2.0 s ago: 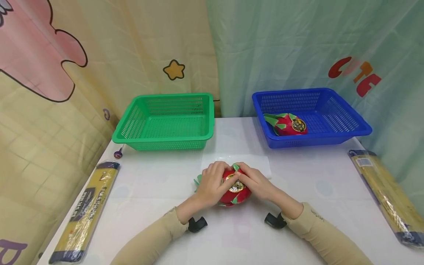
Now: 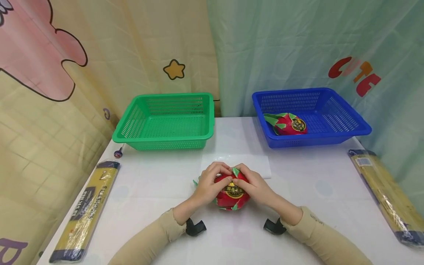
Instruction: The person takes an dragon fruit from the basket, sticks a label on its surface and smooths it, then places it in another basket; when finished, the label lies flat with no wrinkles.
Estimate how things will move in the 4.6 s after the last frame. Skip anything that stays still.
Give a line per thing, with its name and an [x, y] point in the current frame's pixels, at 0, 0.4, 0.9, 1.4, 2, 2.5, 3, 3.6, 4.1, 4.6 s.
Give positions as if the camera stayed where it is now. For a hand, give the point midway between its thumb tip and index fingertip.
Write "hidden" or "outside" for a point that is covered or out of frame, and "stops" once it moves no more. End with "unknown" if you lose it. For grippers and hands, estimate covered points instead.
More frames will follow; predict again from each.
red dragon fruit with gold label: [229, 189] [229, 188] [229, 189] [230, 188] [231, 187] [232, 186] [231, 187] [232, 190] [243, 195] hidden
right hand: [230, 177] [231, 176] [231, 177] [230, 175] [231, 178] [234, 178] [234, 176] [232, 180] [247, 186] unknown

